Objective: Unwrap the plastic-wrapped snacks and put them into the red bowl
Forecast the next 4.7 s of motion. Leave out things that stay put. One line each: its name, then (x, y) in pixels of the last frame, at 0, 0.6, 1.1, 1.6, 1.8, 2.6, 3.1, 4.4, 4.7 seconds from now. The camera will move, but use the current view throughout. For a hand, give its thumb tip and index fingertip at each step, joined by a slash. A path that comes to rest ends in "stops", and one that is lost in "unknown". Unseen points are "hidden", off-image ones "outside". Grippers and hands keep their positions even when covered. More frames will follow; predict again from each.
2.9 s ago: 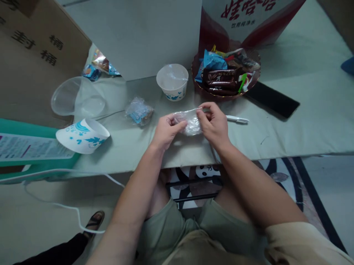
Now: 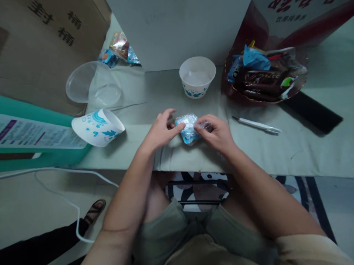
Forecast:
blue and orange snack packets: (188, 128) (210, 115) (195, 112) (208, 112) (206, 113) (198, 112) (212, 122) (215, 132) (215, 132)
clear plastic wrap sheet: (188, 127) (211, 114) (193, 112) (205, 112) (204, 113) (196, 112) (205, 121) (196, 133) (201, 140)
white utility knife: (257, 126) (257, 126) (251, 122) (233, 122) (223, 120) (242, 131) (255, 124) stops
left hand: (184, 125)/(178, 113) (211, 133)/(199, 108) (185, 112)/(175, 95) (200, 125)/(198, 103) (199, 125)/(199, 103) (191, 120)/(185, 102) (193, 114)/(189, 114) (170, 115)/(171, 107) (192, 124)/(188, 115)
right hand: (193, 126)/(194, 127) (206, 119)/(219, 112) (247, 127)/(247, 118) (233, 125)/(226, 125) (222, 124)/(213, 126) (241, 132)/(239, 132) (225, 131)/(220, 117) (232, 153)/(222, 157) (230, 146)/(227, 144)

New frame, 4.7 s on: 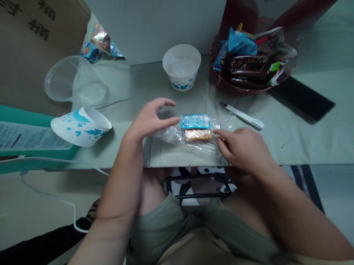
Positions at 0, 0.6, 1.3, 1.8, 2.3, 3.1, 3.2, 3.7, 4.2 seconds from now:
blue and orange snack packets: (196, 127) (196, 131) (194, 133) (200, 128) (212, 113) (291, 47) (298, 49) (290, 55) (294, 56)
clear plastic wrap sheet: (188, 135) (181, 132) (183, 137) (189, 144) (197, 135) (193, 125) (193, 125) (193, 125) (183, 123)
left hand: (178, 119)/(174, 110) (179, 113)/(177, 115) (178, 150)/(189, 119) (174, 133)/(188, 112) (187, 125)/(191, 106) unknown
right hand: (218, 140)/(216, 138) (199, 140)/(189, 122) (200, 142)/(189, 124) (201, 130)/(194, 121) (216, 118)/(212, 108) (276, 62)/(285, 54) (275, 66)/(309, 41) (303, 42)/(328, 30) (198, 156)/(190, 140)

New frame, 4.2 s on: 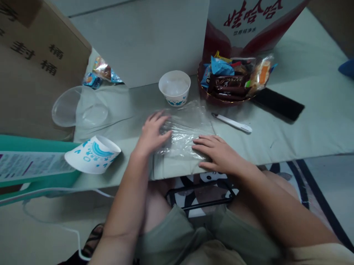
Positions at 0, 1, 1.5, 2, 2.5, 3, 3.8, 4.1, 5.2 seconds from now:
clear plastic wrap sheet: (183, 134) (173, 138) (173, 138) (189, 132) (190, 141) (182, 137) (180, 137) (183, 138) (187, 163)
white paper cup with blue rainbow pattern: (93, 155) (106, 143) (114, 120) stops
left hand: (170, 130)/(172, 117) (112, 151)/(100, 130) (134, 132)/(142, 117) (169, 145)/(168, 147) (170, 164)/(168, 145) (155, 144)/(150, 132) (147, 137)/(140, 123) (153, 139)/(146, 122) (166, 149)/(176, 135)
right hand: (199, 164)/(191, 149) (194, 152)/(192, 153) (195, 150)/(192, 152) (217, 159)/(210, 136) (220, 141)/(222, 142) (208, 132)/(213, 127) (215, 139)/(212, 128) (218, 153)/(212, 134) (190, 154)/(184, 134)

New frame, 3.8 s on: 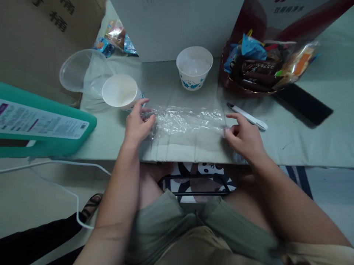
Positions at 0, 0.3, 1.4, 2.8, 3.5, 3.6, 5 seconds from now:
clear plastic wrap sheet: (188, 122) (190, 124) (191, 149) (195, 128) (193, 135) (190, 129) (207, 105)
left hand: (154, 116)/(148, 100) (159, 119)/(154, 100) (173, 131)/(185, 118) (184, 130)/(186, 121) (176, 114)/(179, 124) (179, 120)/(175, 121) (189, 114)/(187, 111)
right hand: (225, 130)/(224, 117) (230, 140)/(226, 121) (196, 140)/(194, 119) (204, 119)/(203, 124) (215, 127)/(211, 132) (214, 124)/(208, 125) (227, 107)/(225, 104)

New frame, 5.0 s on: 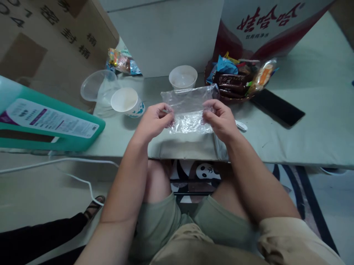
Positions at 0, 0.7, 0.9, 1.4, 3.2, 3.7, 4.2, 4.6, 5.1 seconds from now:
blue and orange snack packets: (264, 76) (264, 76) (264, 76) (264, 76) (300, 79) outside outside outside (343, 9)
clear plastic wrap sheet: (189, 110) (191, 94) (176, 74) (201, 87) hidden hidden hidden hidden hidden
white paper cup with blue pattern: (183, 79) (183, 79) (183, 79) (183, 79) hidden hidden (330, 32) (339, 0) hidden
red bowl of snacks: (234, 80) (234, 80) (234, 80) (234, 80) (262, 79) outside outside (344, 39) (327, 22)
left hand: (174, 117)/(173, 114) (180, 94)/(178, 85) (170, 71)/(170, 49) (202, 86)/(200, 80) unknown
right hand: (201, 111)/(203, 108) (205, 103)/(211, 95) (201, 99)/(207, 90) (199, 90)/(199, 90) (267, 100)/(264, 100) outside (336, 100)/(335, 98) (330, 59)/(327, 61) (300, 61)/(301, 50)

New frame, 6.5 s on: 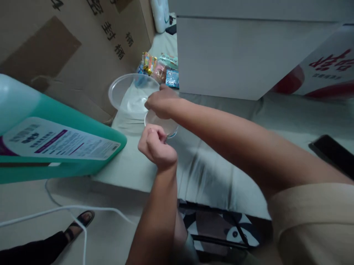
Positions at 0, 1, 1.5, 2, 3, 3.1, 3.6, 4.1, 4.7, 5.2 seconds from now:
white utility knife: (289, 163) (289, 163) (289, 163) (289, 163) (289, 163) (289, 163) (289, 163) (277, 161) (289, 151) (282, 160)
white paper cup with blue rainbow pattern: (161, 123) (250, 118) stops
clear plastic tub: (136, 98) (314, 130) stops
plastic-wrapped blue snack: (173, 78) (173, 78) (173, 78) (171, 90) (196, 130) (204, 143) (260, 159) (239, 146) (234, 154) (239, 153)
gold snack packet: (148, 63) (148, 63) (148, 63) (143, 76) (153, 114) stops
mint green snack packet: (168, 62) (168, 62) (156, 67) (150, 69) (176, 106) stops
reddish-brown snack in clear wrapper: (160, 72) (160, 72) (160, 72) (160, 88) (179, 131) stops
left hand: (152, 130)/(165, 143) (188, 121)/(193, 133) (166, 118)/(168, 128) (147, 113)/(154, 127) unknown
right hand: (162, 110)/(156, 113) (236, 109)/(232, 97) (136, 56)/(150, 52) (139, 78)/(152, 78) (198, 147)/(197, 131) (209, 152)/(206, 139) (306, 161)/(282, 176) (285, 170)/(278, 167) (296, 164)/(280, 159) (286, 165)/(280, 162)

